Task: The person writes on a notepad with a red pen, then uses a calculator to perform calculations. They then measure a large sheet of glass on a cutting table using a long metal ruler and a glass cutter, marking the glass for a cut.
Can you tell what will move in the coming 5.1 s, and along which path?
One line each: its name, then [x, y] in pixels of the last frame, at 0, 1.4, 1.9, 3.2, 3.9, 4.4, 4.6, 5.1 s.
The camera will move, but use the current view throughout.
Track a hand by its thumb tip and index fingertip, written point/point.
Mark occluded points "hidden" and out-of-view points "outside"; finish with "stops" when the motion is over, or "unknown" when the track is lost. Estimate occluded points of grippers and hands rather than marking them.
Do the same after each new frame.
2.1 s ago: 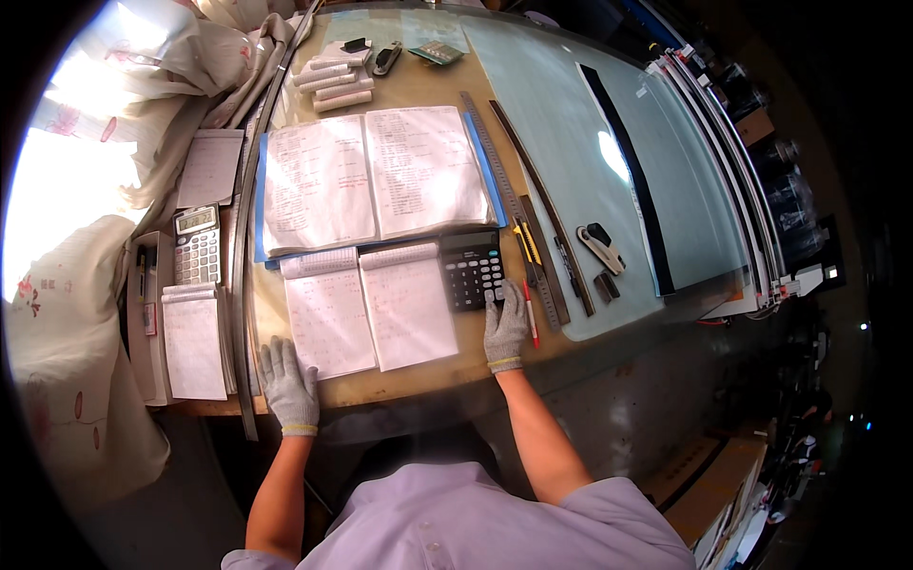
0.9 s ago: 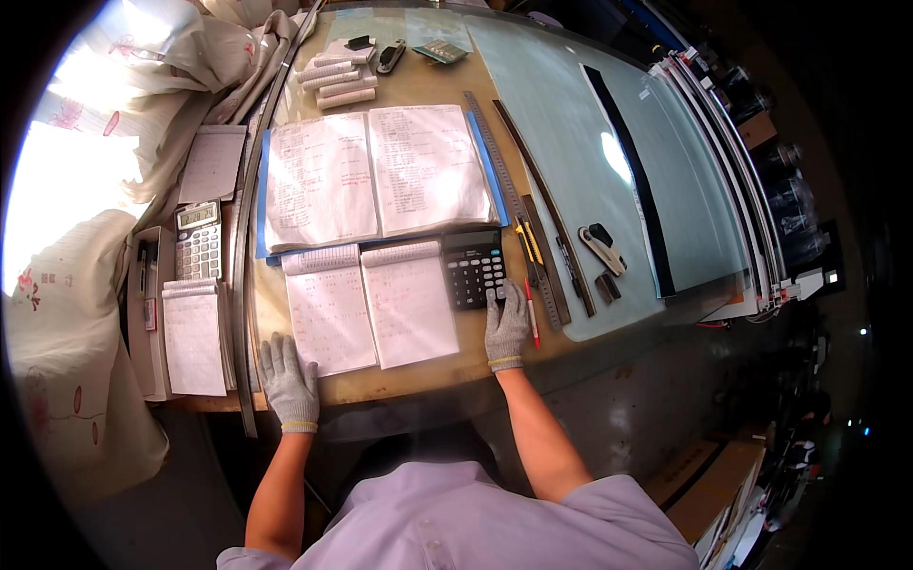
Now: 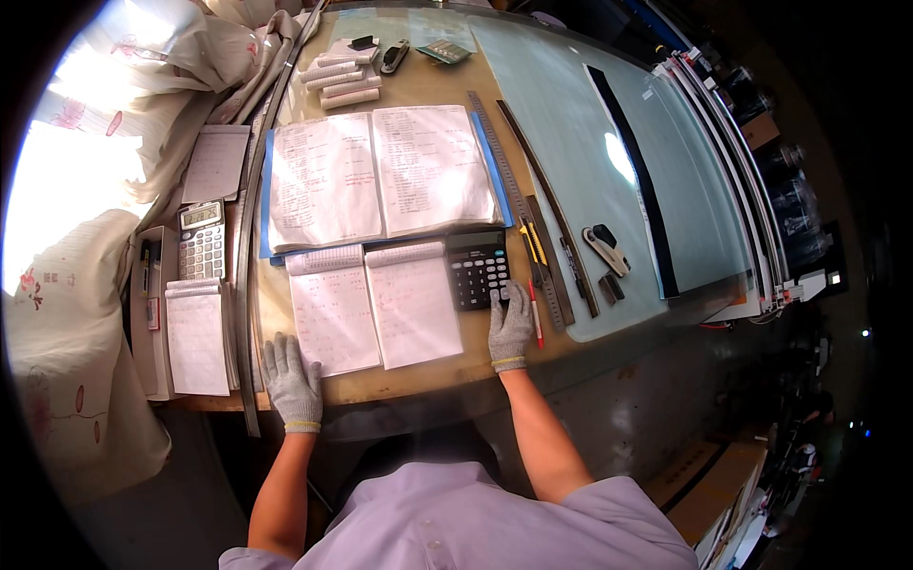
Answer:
right hand: [496, 299]/[510, 283] [496, 299]/[510, 283] [497, 299]/[510, 284] [495, 298]/[509, 285] [487, 287]/[500, 260] unknown

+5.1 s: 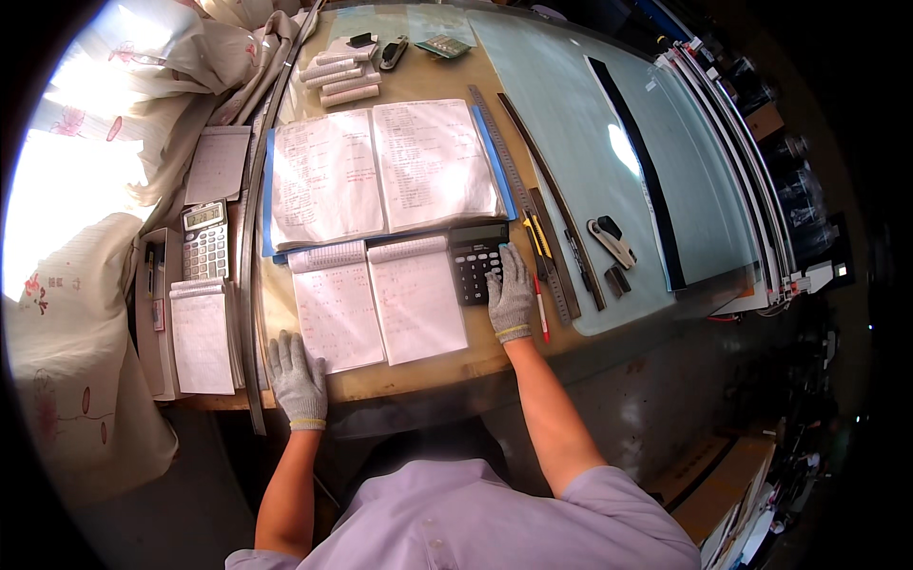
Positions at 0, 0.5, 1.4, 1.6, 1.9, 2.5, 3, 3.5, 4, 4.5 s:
right hand: [491, 275]/[506, 247] [482, 296]/[493, 270] [479, 289]/[489, 268] [492, 298]/[500, 280] [466, 291]/[472, 266] [493, 305]/[504, 283] [487, 288]/[499, 269] [479, 301]/[490, 279] [485, 277]/[500, 249] [458, 308]/[467, 282]

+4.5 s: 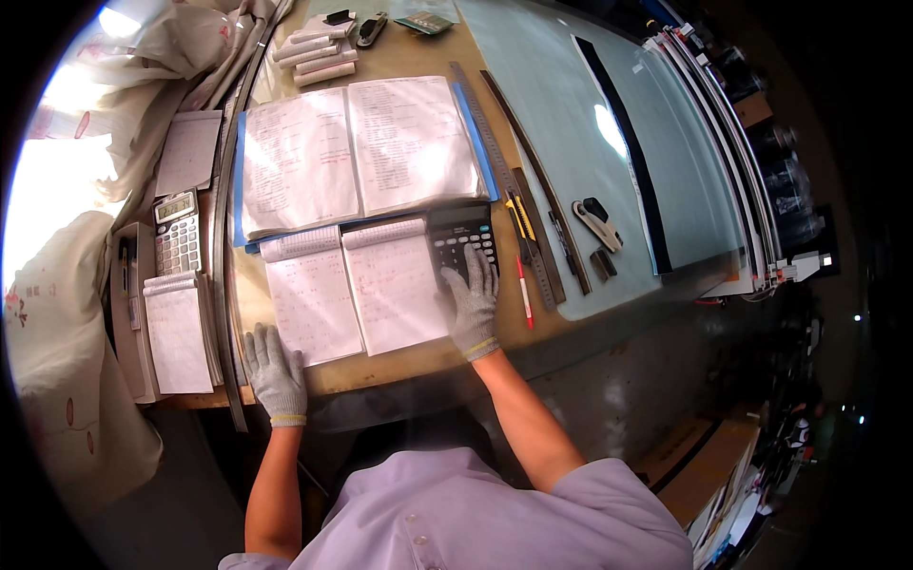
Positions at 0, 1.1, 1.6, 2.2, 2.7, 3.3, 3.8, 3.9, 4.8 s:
right hand: [438, 294]/[447, 267] [467, 286]/[481, 264] [478, 284]/[498, 260] [470, 264]/[488, 234] [466, 258]/[480, 229] [470, 262]/[488, 235] stops

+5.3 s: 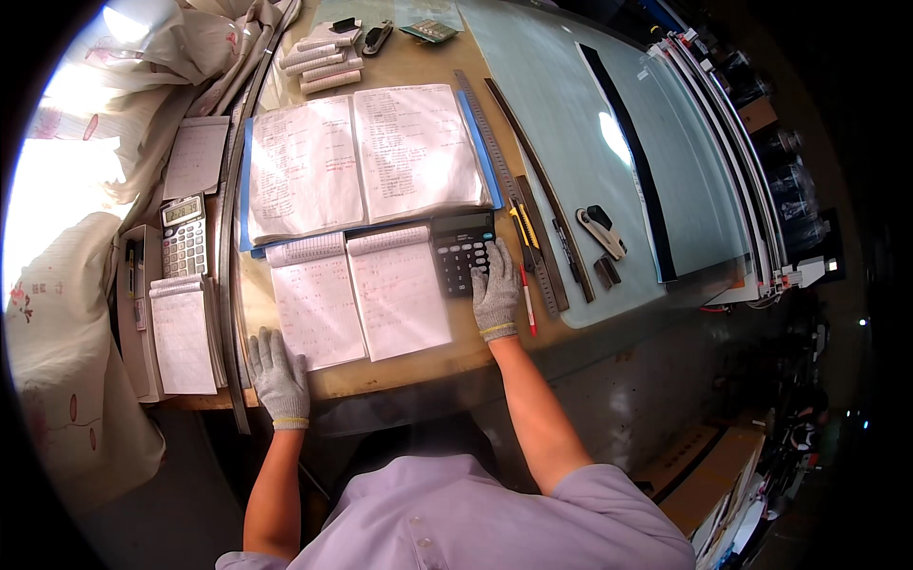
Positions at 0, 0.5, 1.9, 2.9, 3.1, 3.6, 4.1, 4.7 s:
red and white pen: [528, 302] [528, 302] [528, 302] [528, 302] [528, 302] [527, 292] [523, 303] [450, 325]
right hand: [474, 269]/[493, 242] [474, 269]/[494, 243] [472, 284]/[482, 259] [451, 292]/[459, 268] [456, 298]/[463, 275] [522, 298]/[534, 273] [524, 302]/[530, 282] [423, 316]/[429, 312]

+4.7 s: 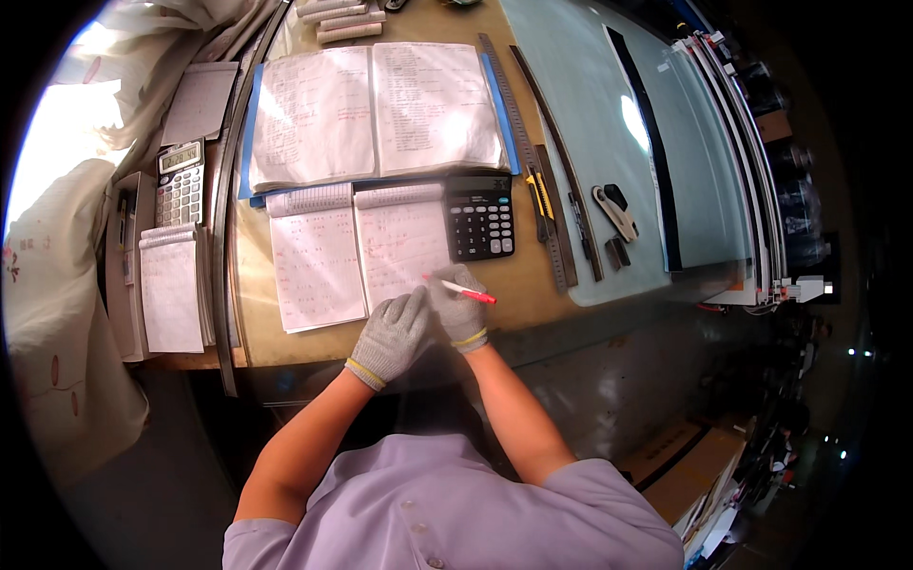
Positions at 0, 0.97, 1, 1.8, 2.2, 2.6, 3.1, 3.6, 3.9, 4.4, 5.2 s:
red and white pen: [459, 289] [455, 289] [454, 289] [457, 288] [461, 286] [489, 308] [518, 286] [509, 257] [496, 245] [504, 254] [467, 272]
left hand: [429, 342]/[426, 303] [429, 337]/[426, 300] [429, 337]/[426, 300] [431, 335]/[426, 300] [429, 338]/[424, 301] [426, 341]/[427, 308] [436, 354]/[410, 352] stops
right hand: [428, 279]/[435, 275] [423, 280]/[428, 279] [424, 280]/[428, 279] [427, 276]/[433, 278] [433, 278]/[435, 280] [480, 289]/[485, 281] [509, 262]/[516, 274] [499, 239]/[510, 230] [487, 235]/[494, 218] [494, 239]/[504, 229] [461, 257]/[463, 250]

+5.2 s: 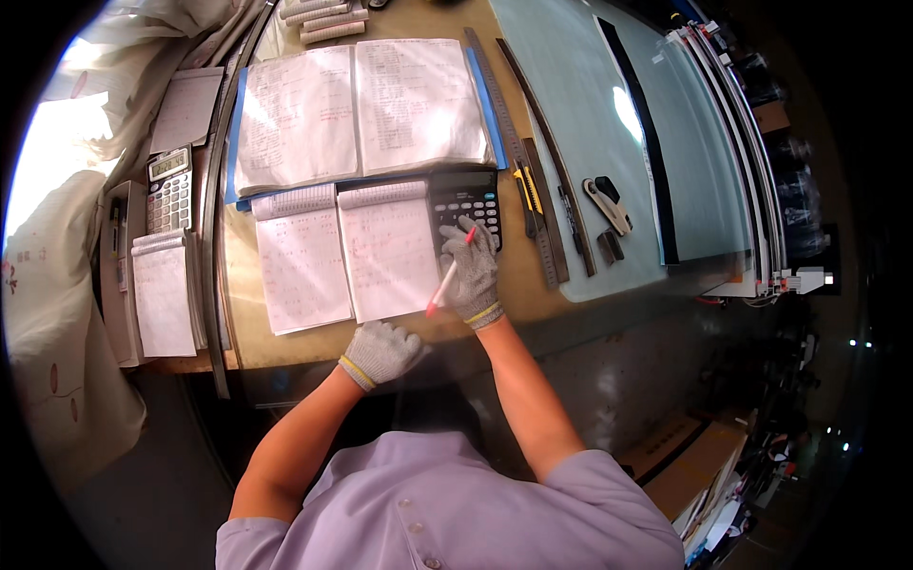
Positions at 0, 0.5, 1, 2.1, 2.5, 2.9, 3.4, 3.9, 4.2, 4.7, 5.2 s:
red and white pen: [452, 271] [479, 281] [474, 285] [494, 283] [493, 284] [453, 297] [470, 290] [468, 280] [485, 279] [483, 282] [477, 280]
left hand: [424, 351]/[402, 351] [425, 350]/[402, 351] [425, 350]/[402, 351] [402, 347]/[395, 318] stops
right hand: [449, 255]/[449, 248] [474, 267]/[476, 259] [472, 270]/[475, 263] [492, 267]/[497, 258] [491, 269]/[496, 260] [447, 284]/[450, 270] [465, 275]/[470, 265] [466, 264]/[469, 254] [482, 263]/[485, 256] [482, 264]/[487, 257] [470, 264]/[476, 254]

